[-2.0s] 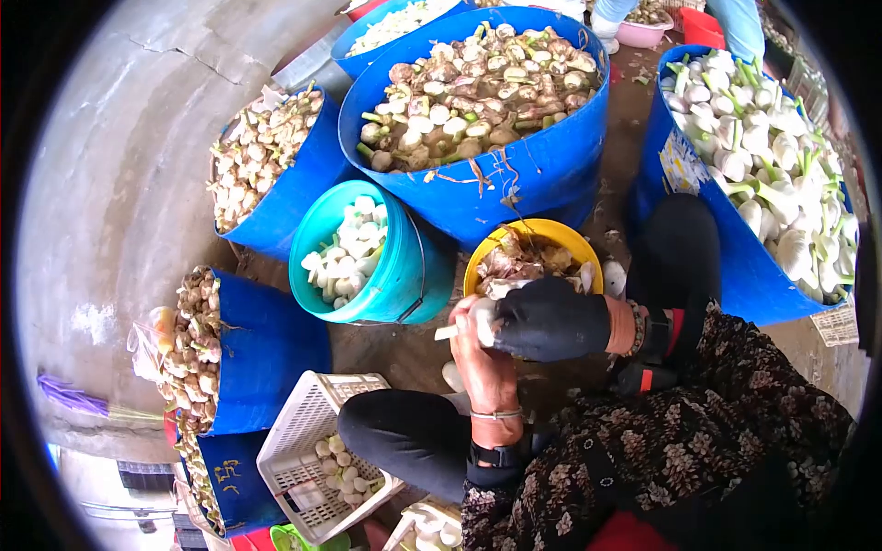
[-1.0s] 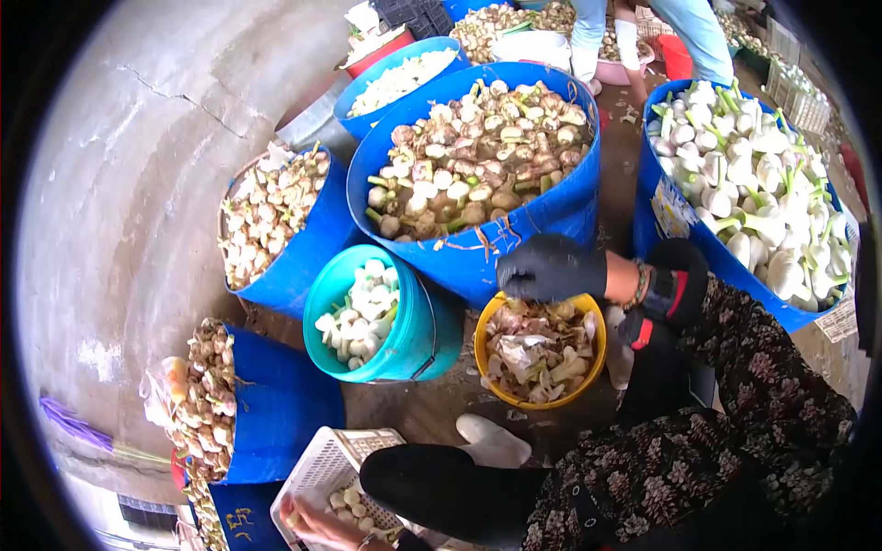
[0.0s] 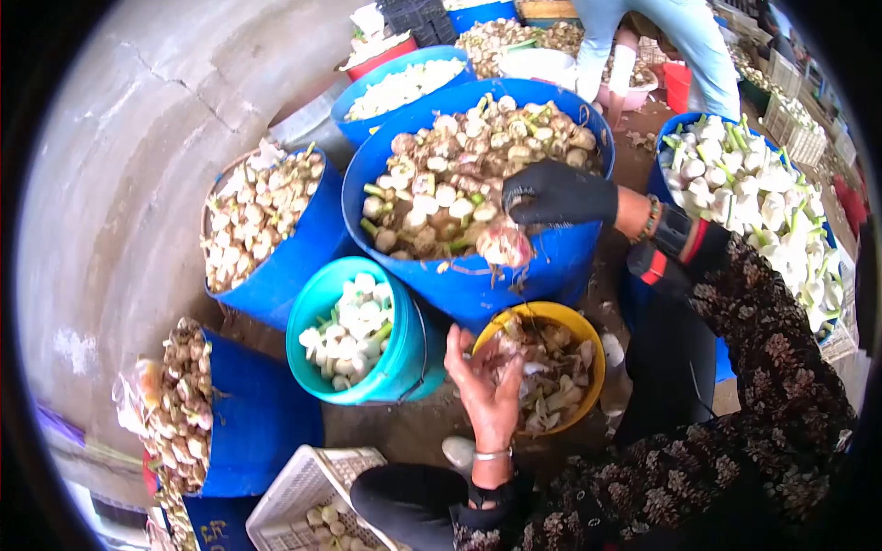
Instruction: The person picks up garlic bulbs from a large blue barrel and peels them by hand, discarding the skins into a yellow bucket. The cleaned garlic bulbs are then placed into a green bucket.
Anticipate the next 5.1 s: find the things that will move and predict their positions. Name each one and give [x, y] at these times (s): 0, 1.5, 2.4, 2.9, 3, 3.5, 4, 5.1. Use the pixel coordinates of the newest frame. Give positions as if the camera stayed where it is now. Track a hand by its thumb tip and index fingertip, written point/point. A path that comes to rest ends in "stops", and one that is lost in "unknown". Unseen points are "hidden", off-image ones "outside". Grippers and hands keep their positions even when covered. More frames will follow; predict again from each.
garlic bulb with pale stem: [504, 247] [503, 400] [522, 378] [508, 403] [508, 404] [496, 415] [512, 406] [465, 424]
left hand: [516, 361]/[454, 330] [477, 426]/[504, 392] [505, 402]/[504, 388] [521, 400]/[488, 385] [512, 405]/[487, 383] [525, 416]/[478, 402] [538, 410]/[498, 384] [440, 424]/[456, 404]
right hand: [516, 219]/[512, 211] [526, 366]/[507, 356] [525, 354]/[522, 345] [522, 396]/[512, 393] [526, 385]/[514, 382] [526, 388]/[514, 369] [529, 383]/[529, 373] [543, 370]/[532, 363]

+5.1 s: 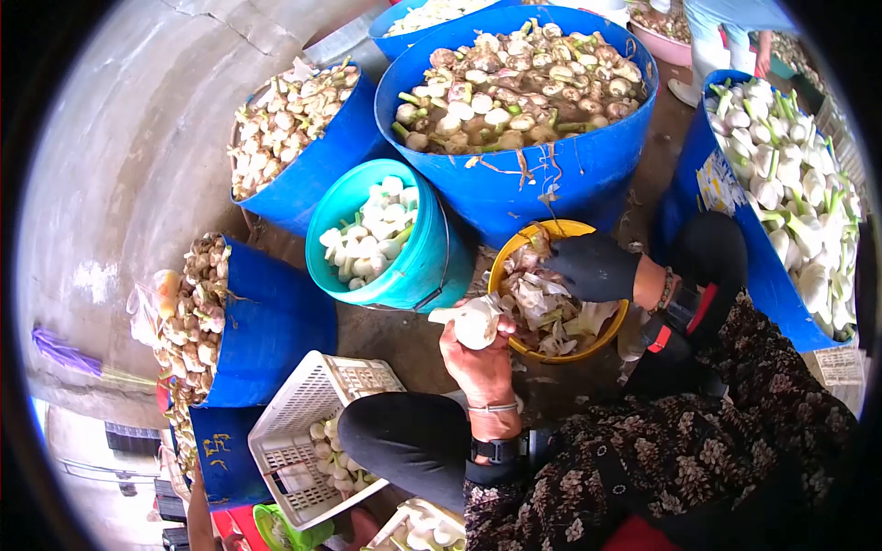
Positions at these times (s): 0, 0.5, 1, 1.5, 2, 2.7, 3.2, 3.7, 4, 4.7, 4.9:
garlic bulb with pale stem: [475, 325] [482, 332] [383, 358] hidden hidden hidden hidden hidden hidden hidden hidden
large purple-tinged garlic bulb: hidden hidden hidden hidden hidden hidden hidden [530, 143] [528, 270] [519, 297] [507, 294]
left hand: [449, 321]/[468, 302] [461, 314]/[484, 307] [351, 357]/[376, 341] [301, 374]/[294, 368] [502, 256]/[499, 248] [518, 274]/[515, 264] [522, 271]/[520, 263] [542, 259]/[500, 227] [561, 288]/[507, 254] [546, 310]/[494, 283] [537, 310]/[480, 283]
right hand: [566, 282]/[554, 274] [548, 295]/[542, 286] [547, 286]/[549, 284] [562, 81]/[559, 80] [549, 128]/[540, 117] [565, 119]/[550, 120] [569, 121]/[557, 115] [531, 117]/[525, 111] [541, 233]/[526, 229] [545, 291]/[536, 290] [544, 283]/[537, 283]

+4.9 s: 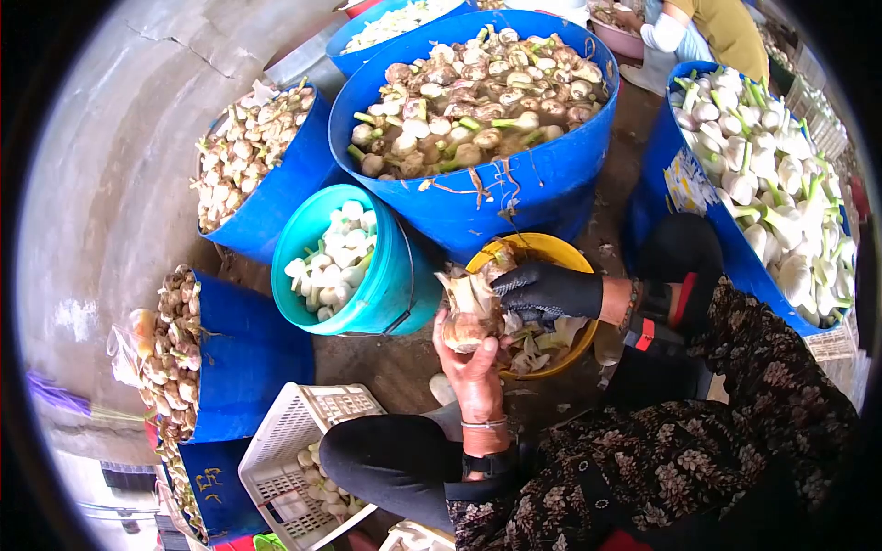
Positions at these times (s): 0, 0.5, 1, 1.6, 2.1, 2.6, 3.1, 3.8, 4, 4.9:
large purple-tinged garlic bulb: [469, 322] [475, 315] [473, 317] [492, 329] [495, 341] [505, 355] [496, 334] [472, 359] [475, 348] [485, 342]
left hand: [500, 337]/[441, 312] [510, 330]/[449, 308] [491, 338]/[458, 304] [524, 336]/[464, 309] [455, 329]/[499, 317] [449, 346]/[505, 339] [506, 349]/[461, 331] [502, 357]/[448, 329] [493, 359]/[440, 337] [511, 365]/[463, 321]
right hand: [506, 308]/[499, 308] [511, 303]/[489, 287] [505, 301]/[484, 289] [511, 314]/[503, 302] [508, 320]/[484, 298] [522, 320]/[502, 297] [507, 296]/[503, 289] [380, 378]/[366, 375] [363, 383]/[348, 381] [526, 302]/[505, 287]

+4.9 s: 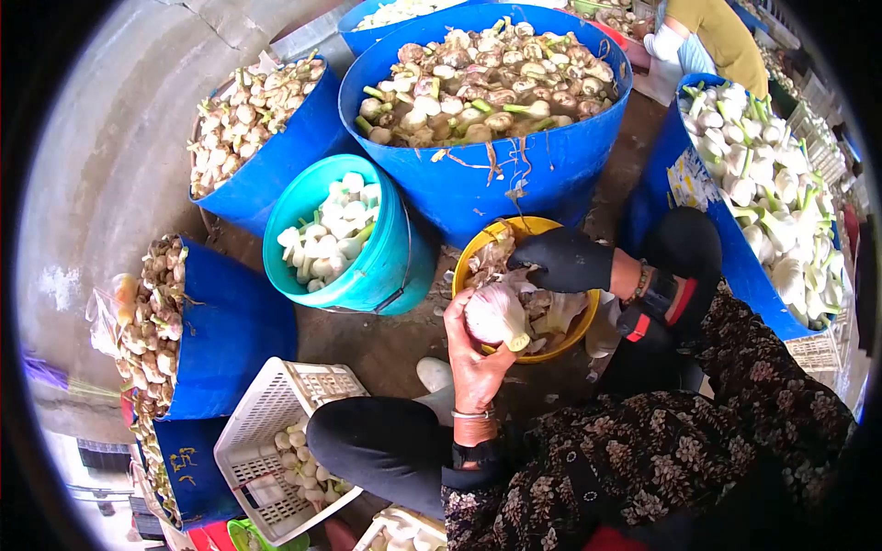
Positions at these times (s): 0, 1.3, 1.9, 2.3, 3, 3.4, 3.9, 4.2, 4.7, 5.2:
large purple-tinged garlic bulb: [493, 314] [486, 306] [493, 311] [490, 309] [498, 318] [505, 318] [502, 296] [501, 314] [484, 314] [492, 332]
left hand: [518, 339]/[473, 290] [479, 318]/[462, 282] [473, 312]/[470, 291] [477, 304]/[474, 289] [471, 307]/[491, 293] [479, 306]/[483, 294] [527, 301]/[476, 283] [502, 319]/[497, 292] [499, 318]/[466, 291] [495, 354]/[473, 301]
right hand: [532, 279]/[512, 263] [517, 301]/[494, 279] [510, 290]/[491, 284] [509, 297]/[489, 284] [514, 303]/[493, 278] [512, 294]/[492, 275] [519, 269]/[510, 260] [526, 299]/[510, 297] [522, 293]/[503, 294] [532, 231]/[518, 231]

